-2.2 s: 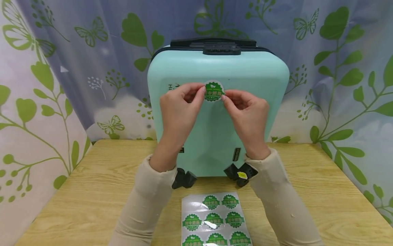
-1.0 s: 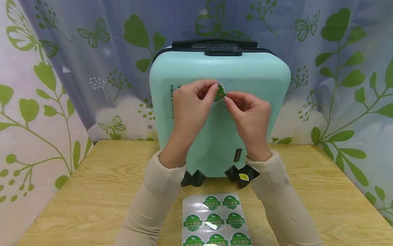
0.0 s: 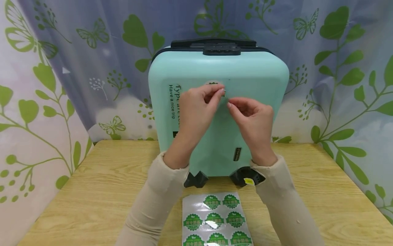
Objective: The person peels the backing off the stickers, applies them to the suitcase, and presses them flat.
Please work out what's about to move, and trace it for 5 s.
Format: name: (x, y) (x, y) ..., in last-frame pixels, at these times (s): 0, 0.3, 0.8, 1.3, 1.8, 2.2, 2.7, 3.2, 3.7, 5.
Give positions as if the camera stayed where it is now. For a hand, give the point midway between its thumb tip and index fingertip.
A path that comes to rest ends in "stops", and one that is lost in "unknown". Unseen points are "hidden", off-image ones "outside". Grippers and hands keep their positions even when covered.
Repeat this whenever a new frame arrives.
left hand: (224, 92) (224, 97) (221, 120) (212, 146) (205, 175) (203, 187) (202, 192) (202, 192) (200, 192) (202, 188)
right hand: (227, 103) (230, 109) (229, 128) (227, 152) (222, 168) (216, 179) (211, 187) (210, 190) (209, 191) (211, 185)

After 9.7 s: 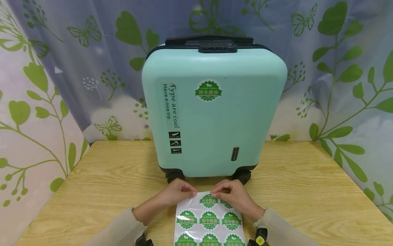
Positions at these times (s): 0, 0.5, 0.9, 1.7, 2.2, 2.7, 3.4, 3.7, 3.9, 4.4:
round green sticker: (209, 200) (209, 200) (211, 201) (212, 201) (213, 201) (214, 199) (216, 185) (218, 177) (218, 171) (215, 158)
left hand: (197, 190) (196, 190) (195, 191) (197, 191) (195, 190) (195, 191) (197, 184) (198, 178) (201, 173) (205, 159)
right hand: (210, 190) (212, 190) (213, 191) (215, 191) (215, 191) (216, 188) (216, 174) (217, 167) (217, 161) (216, 150)

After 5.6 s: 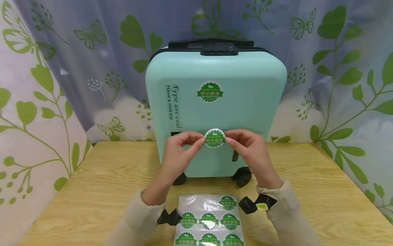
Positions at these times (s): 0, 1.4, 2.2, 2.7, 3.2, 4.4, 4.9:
round green sticker: (214, 138) (209, 120) (209, 115) stops
left hand: (205, 139) (200, 121) (199, 116) stops
right hand: (224, 136) (218, 123) (218, 119) stops

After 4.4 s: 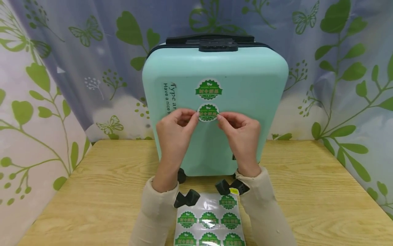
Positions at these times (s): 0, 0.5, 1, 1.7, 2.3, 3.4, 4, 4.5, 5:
left hand: (198, 113) (197, 114) (198, 114) (197, 114) (196, 117) (207, 108) (216, 108) (220, 115) (216, 129)
right hand: (216, 116) (216, 116) (216, 117) (217, 117) (216, 117) (218, 117) (219, 117) (222, 124) (220, 143)

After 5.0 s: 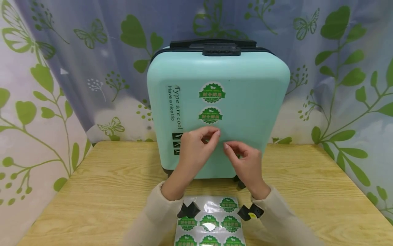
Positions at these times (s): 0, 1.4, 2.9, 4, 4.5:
left hand: (219, 131) (217, 187) (218, 197) stops
right hand: (222, 145) (230, 188) (230, 195) stops

